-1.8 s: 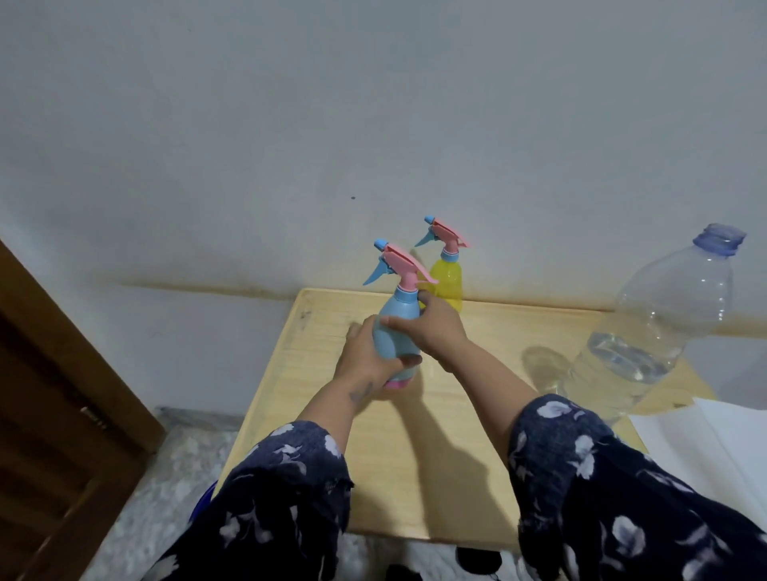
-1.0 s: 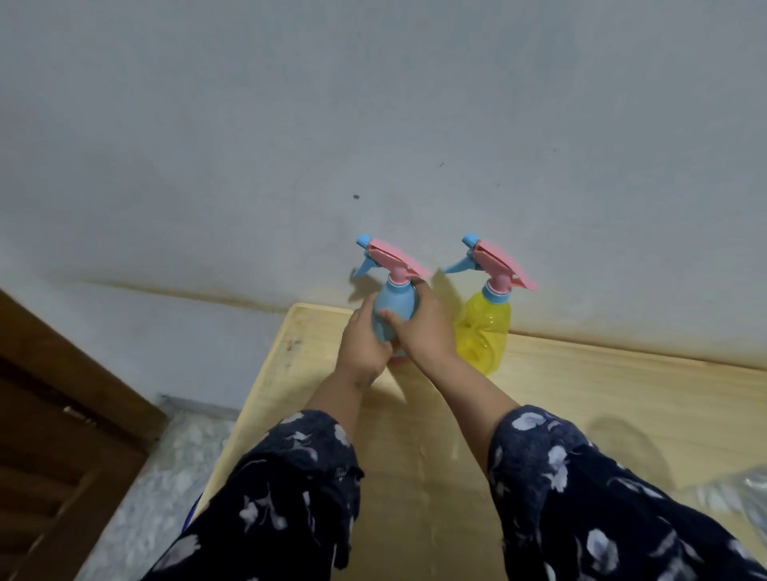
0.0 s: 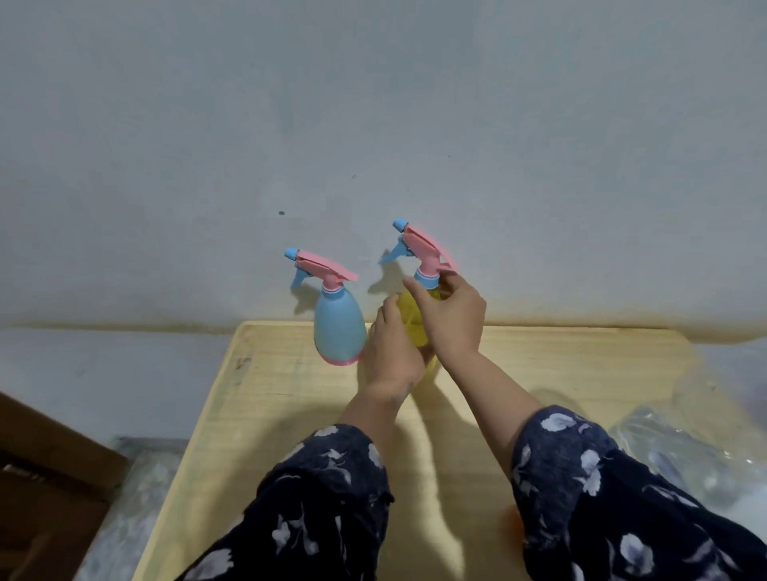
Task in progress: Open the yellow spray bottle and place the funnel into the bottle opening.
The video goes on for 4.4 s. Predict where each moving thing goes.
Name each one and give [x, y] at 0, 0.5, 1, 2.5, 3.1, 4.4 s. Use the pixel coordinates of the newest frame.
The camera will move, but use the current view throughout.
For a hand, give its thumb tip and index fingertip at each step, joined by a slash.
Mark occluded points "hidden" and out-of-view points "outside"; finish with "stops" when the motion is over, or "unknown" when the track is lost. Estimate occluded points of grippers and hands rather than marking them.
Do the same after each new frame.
yellow translucent bottle: [416, 317] [399, 432] [363, 540] [363, 537] [362, 546] [364, 545]
pink and blue spray nozzle with tube: [422, 248] [382, 310] [358, 421] [464, 434] [472, 452] [478, 484]
red plastic funnel: [513, 523] [513, 523] [513, 523] [513, 523] [513, 523] [518, 504]
left hand: [429, 341]/[396, 294] [432, 427]/[391, 378] [402, 557]/[344, 478] [403, 575]/[345, 501] outside/[348, 516] outside/[344, 525]
right hand: [409, 275]/[423, 271] [377, 345]/[404, 353] [324, 473]/[344, 450] [475, 450]/[478, 433] [491, 465]/[500, 472] [481, 530]/[561, 479]

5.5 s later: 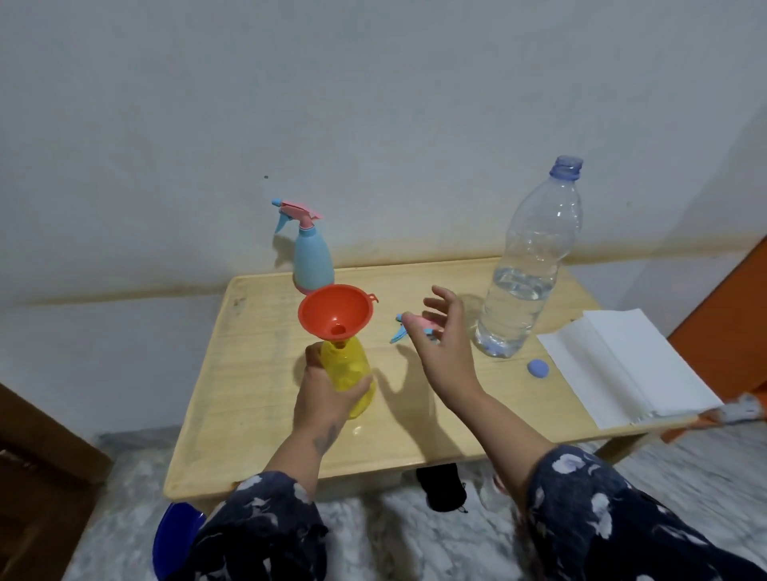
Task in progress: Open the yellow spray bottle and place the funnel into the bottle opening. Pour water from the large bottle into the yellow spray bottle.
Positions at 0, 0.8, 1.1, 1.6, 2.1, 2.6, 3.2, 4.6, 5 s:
large clear water bottle: [531, 259] [537, 257] [517, 258] [502, 356] [534, 385] [538, 377] [539, 375] [491, 353] [508, 274]
right hand: [402, 316]/[430, 286] [511, 252]/[585, 218] [494, 250]/[561, 190] [455, 354]/[441, 246] [469, 390]/[426, 286] [471, 388]/[423, 293] [474, 389]/[423, 293] [444, 349]/[443, 247] [482, 270]/[543, 215]

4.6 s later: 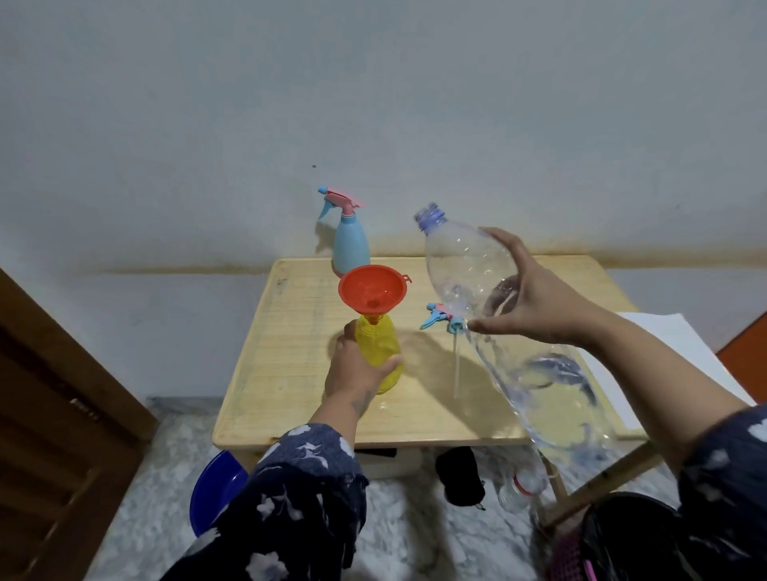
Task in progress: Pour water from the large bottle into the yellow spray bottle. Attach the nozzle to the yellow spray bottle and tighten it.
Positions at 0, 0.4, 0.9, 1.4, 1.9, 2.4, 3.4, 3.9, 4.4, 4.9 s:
red plastic funnel: [373, 292] [373, 292] [373, 292] [373, 292] [373, 292] [370, 281] [472, 330] [482, 341] stops
large clear water bottle: [515, 333] [539, 264] [546, 242] stops
blue bottle cap: [566, 362] [566, 362] [566, 362] [566, 362] [566, 362] [566, 362] [566, 362] [566, 362] [558, 361] [530, 370]
right hand: [470, 327]/[475, 232] [512, 259]/[577, 208] [517, 241]/[589, 211] [526, 274]/[595, 250] [342, 330]/[405, 266] [346, 301]/[389, 253] [446, 329]/[490, 312] [479, 325]/[515, 323] [566, 372]/[554, 366] [528, 369]/[527, 362]

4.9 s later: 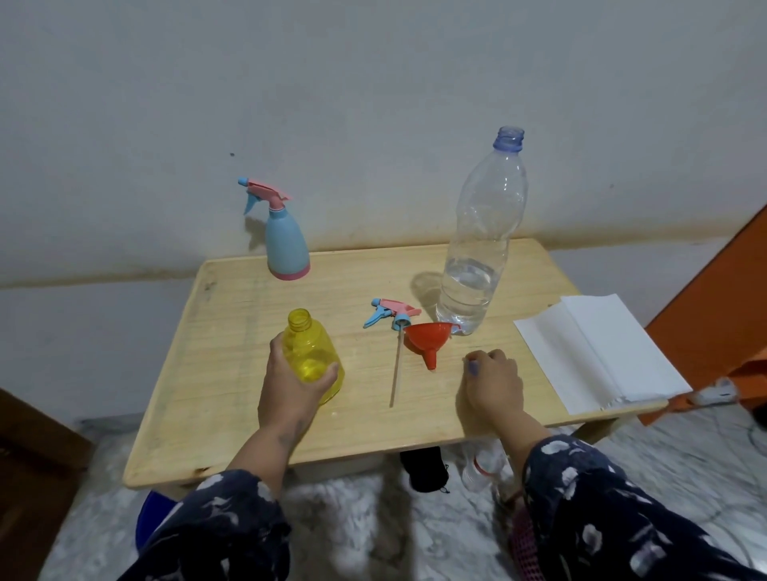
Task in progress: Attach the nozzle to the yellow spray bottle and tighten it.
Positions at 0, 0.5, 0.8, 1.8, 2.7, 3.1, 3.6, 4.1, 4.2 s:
yellow translucent bottle: [310, 355] [311, 355] [310, 354] [311, 354] [342, 352] [342, 374] [340, 369] [338, 373] [334, 380]
pink and blue spray nozzle with tube: [394, 310] [384, 308] [380, 305] [292, 176] [323, 233] [344, 242] [331, 231] [318, 239] [320, 242]
blue bottle cap: [473, 367] hidden hidden hidden hidden [465, 381] stops
left hand: [339, 363]/[292, 330] [338, 364]/[293, 332] [338, 363]/[296, 335] [337, 361]/[292, 330] [362, 346]/[351, 319] [358, 363]/[362, 340] [360, 361]/[360, 331] [362, 361]/[352, 330] [360, 370]/[353, 336]
right hand: [473, 364]/[473, 355] [398, 305]/[404, 297] [396, 310]/[399, 310] [290, 201]/[310, 170] [318, 266]/[333, 242] [338, 275]/[330, 263] [327, 264]/[328, 245] [315, 272]/[319, 280] [319, 273]/[312, 281]

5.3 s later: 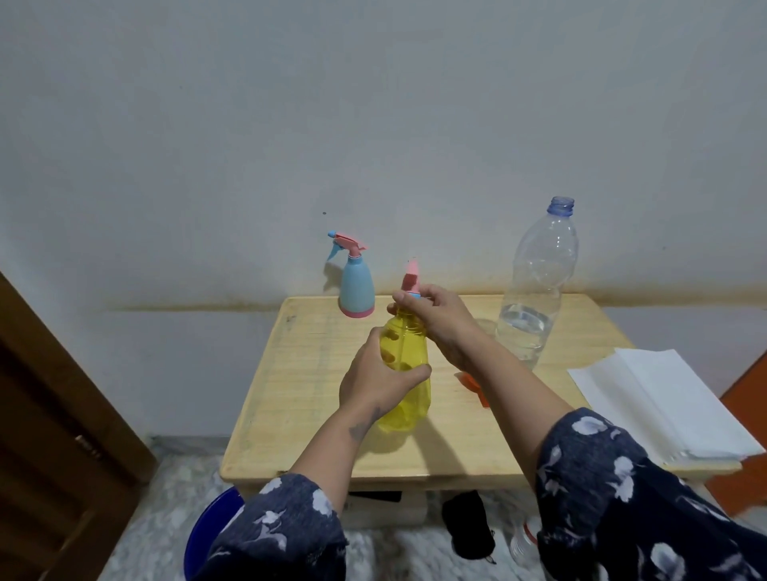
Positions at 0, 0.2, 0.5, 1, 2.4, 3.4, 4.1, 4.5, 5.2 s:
yellow translucent bottle: [404, 365] [401, 367] [403, 367] [398, 357] [406, 350] [501, 494] [499, 506] [476, 472] [413, 349]
pink and blue spray nozzle with tube: [411, 278] [398, 270] [412, 273] [406, 263] [428, 262] [478, 375] [457, 389] [460, 362] [409, 263]
left hand: [433, 366]/[402, 333] [430, 365]/[404, 336] [429, 368]/[405, 339] [425, 353]/[387, 322] [430, 351]/[384, 318] [379, 415]/[364, 416] [373, 416]/[361, 418] [411, 436]/[391, 413] [438, 369]/[398, 337]
right hand: [389, 297]/[397, 295] [391, 299]/[383, 294] [375, 307]/[406, 294] [378, 288]/[395, 288] [406, 273]/[404, 285] [461, 352]/[463, 393] [437, 370]/[446, 410] [440, 337]/[441, 370] [388, 320]/[412, 314]

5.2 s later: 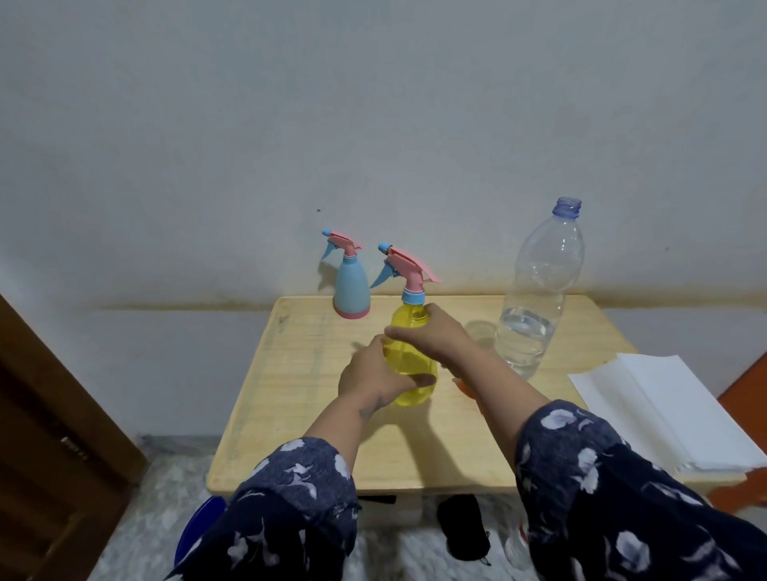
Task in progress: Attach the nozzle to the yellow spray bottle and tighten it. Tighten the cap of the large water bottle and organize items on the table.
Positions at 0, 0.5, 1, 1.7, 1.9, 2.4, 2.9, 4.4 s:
yellow translucent bottle: [410, 356] [420, 297] [419, 280] stops
pink and blue spray nozzle with tube: [406, 267] [417, 230] [418, 225] [417, 233] stops
blue bottle cap: hidden hidden hidden hidden hidden [527, 422] [597, 284] [566, 203]
left hand: [436, 377]/[395, 341] [429, 315]/[409, 290] [418, 290]/[407, 276] [418, 300]/[411, 286] [463, 282]/[458, 278] [570, 291]/[516, 247] [573, 286]/[543, 215] [564, 284]/[540, 217]
right hand: [384, 326]/[409, 319] [406, 280]/[430, 265] [411, 267]/[427, 253] [430, 303]/[434, 289] [464, 338]/[453, 324] [518, 419]/[526, 405] [599, 281]/[599, 271] [563, 201]/[568, 188]

